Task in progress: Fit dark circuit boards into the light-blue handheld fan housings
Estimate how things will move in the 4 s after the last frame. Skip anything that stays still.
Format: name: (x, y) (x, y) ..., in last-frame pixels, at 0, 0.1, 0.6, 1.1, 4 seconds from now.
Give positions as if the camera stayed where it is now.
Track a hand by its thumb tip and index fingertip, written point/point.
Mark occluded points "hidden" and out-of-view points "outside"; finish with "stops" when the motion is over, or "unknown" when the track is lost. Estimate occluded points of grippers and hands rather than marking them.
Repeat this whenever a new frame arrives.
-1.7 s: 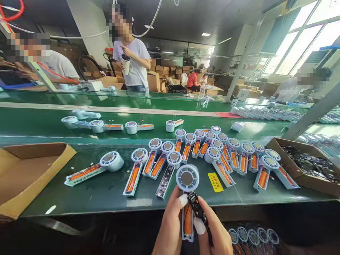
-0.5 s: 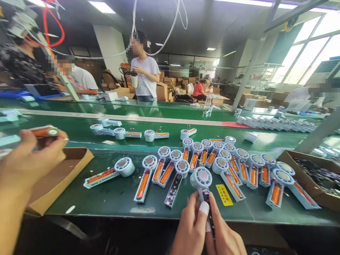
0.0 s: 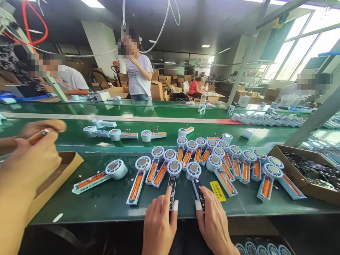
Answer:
light-blue handheld fan housing: (196, 182) (196, 182) (196, 181) (196, 182) (184, 127)
right hand: (202, 206)/(199, 189) (203, 207)/(199, 191) (203, 206)/(199, 189) (199, 199)/(196, 186) (176, 132)/(176, 130)

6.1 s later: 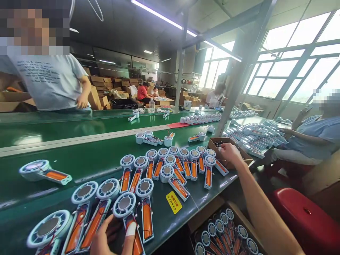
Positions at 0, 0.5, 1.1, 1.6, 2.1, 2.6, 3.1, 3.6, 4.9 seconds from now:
light-blue handheld fan housing: hidden (130, 225) (127, 228) (128, 233) (127, 233) (128, 235) (130, 236) (129, 236) (126, 242)
dark circuit board: hidden (227, 148) outside outside outside outside outside (111, 254) hidden
right hand: (215, 149)/(214, 148) (221, 148)/(222, 146) outside (133, 235)/(126, 247) (129, 235)/(120, 242) (124, 243)/(112, 248) (128, 236)/(117, 247) (121, 241)/(116, 249) (142, 228)/(137, 234)

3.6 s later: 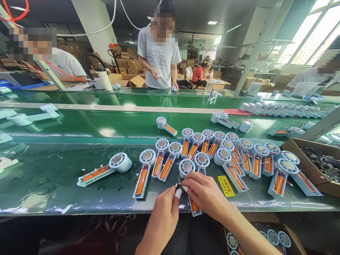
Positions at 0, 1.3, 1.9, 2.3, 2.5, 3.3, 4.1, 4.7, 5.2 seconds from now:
light-blue handheld fan housing: (191, 185) (187, 187) (186, 188) stops
dark circuit board: (178, 188) hidden hidden (174, 189) (173, 190) (172, 191) (174, 188) (167, 192) (170, 188)
left hand: (179, 192)/(182, 202) (167, 199)/(181, 183) (168, 197)/(177, 188) (170, 195)/(175, 190) (170, 192)/(170, 184) (174, 194)/(176, 187) (172, 192)/(175, 183) (162, 203)/(178, 188) (166, 194)/(171, 185)
right hand: (187, 185)/(182, 188) (200, 185)/(194, 187) (187, 180)/(178, 180) (187, 178)/(179, 179) (183, 183)/(174, 184) (182, 187)/(176, 191) (184, 185)/(175, 186) (183, 182)/(181, 180) (180, 186)/(173, 188)

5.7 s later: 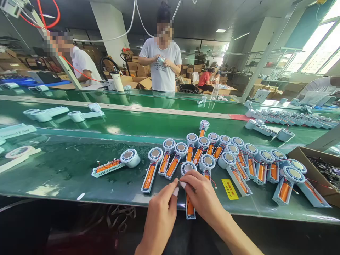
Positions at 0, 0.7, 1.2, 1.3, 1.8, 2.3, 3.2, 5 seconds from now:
light-blue handheld fan housing: (190, 188) (190, 186) (184, 195) (182, 192) (182, 188) (187, 191) (184, 185) (184, 178)
dark circuit board: (185, 194) (201, 209) (199, 213) (203, 208) (189, 208) (197, 212) (193, 192) (184, 188)
left hand: (173, 191)/(180, 180) (174, 191)/(180, 182) (175, 182)/(194, 187) (175, 183)/(188, 180) (181, 186)/(180, 178) (179, 190)/(184, 179) (181, 190)/(177, 177) (184, 198)/(186, 185)
right hand: (185, 182)/(177, 183) (187, 185)/(184, 186) (185, 208)/(182, 206) (189, 196)/(187, 189) (187, 215)/(196, 223) (190, 192)/(196, 218) (196, 204)/(192, 183) (318, 156)/(317, 155)

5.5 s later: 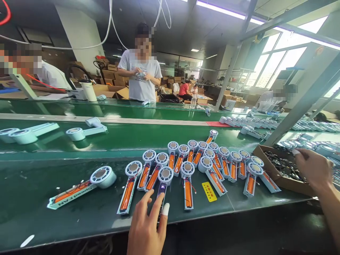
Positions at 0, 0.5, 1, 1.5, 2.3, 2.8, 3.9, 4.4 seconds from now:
light-blue handheld fan housing: (188, 184) (188, 184) (189, 185) (192, 194) stops
dark circuit board: hidden (176, 205) (173, 199) (179, 201) (177, 191) (180, 193) (182, 195) (179, 196)
left hand: (164, 209)/(166, 194) (178, 208)/(180, 204) (175, 201)/(172, 195) (184, 201)/(174, 221) (184, 188)/(183, 198) (181, 193)/(184, 200) (180, 196)/(185, 205) (178, 200)/(183, 199)
right hand: (288, 150)/(283, 155) (187, 183)/(183, 180) (188, 182)/(185, 183) (191, 193)/(186, 195) (190, 194)/(185, 198) (191, 191)/(186, 195) (190, 190)/(182, 192) (206, 204)/(191, 201)

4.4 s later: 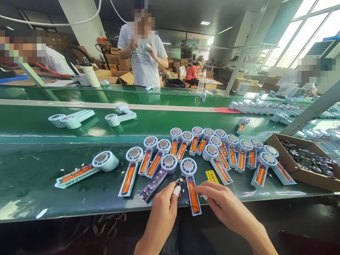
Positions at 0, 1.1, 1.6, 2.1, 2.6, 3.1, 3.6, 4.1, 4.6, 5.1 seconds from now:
light-blue handheld fan housing: (191, 184) (190, 186) (188, 187) (188, 186) (187, 186) (190, 184) (185, 191) stops
dark circuit board: (179, 185) (175, 185) (176, 184) (178, 185) (177, 185) (178, 181) (172, 189) stops
left hand: (178, 188)/(183, 188) (177, 183)/(181, 183) (178, 184)/(178, 183) (176, 188)/(180, 179) (176, 187)/(182, 182) (174, 186)/(177, 177) (170, 199)/(183, 180) (169, 196)/(173, 182) (169, 197)/(177, 188) (172, 194)/(178, 187)
right hand: (208, 194)/(192, 190) (186, 181)/(177, 180) (187, 182)/(181, 184) (187, 180)/(181, 181) (184, 180)/(177, 182) (188, 191)/(177, 189) (187, 177)/(186, 175) (184, 183)/(180, 184) (183, 186)/(175, 188) (182, 187)/(173, 186)

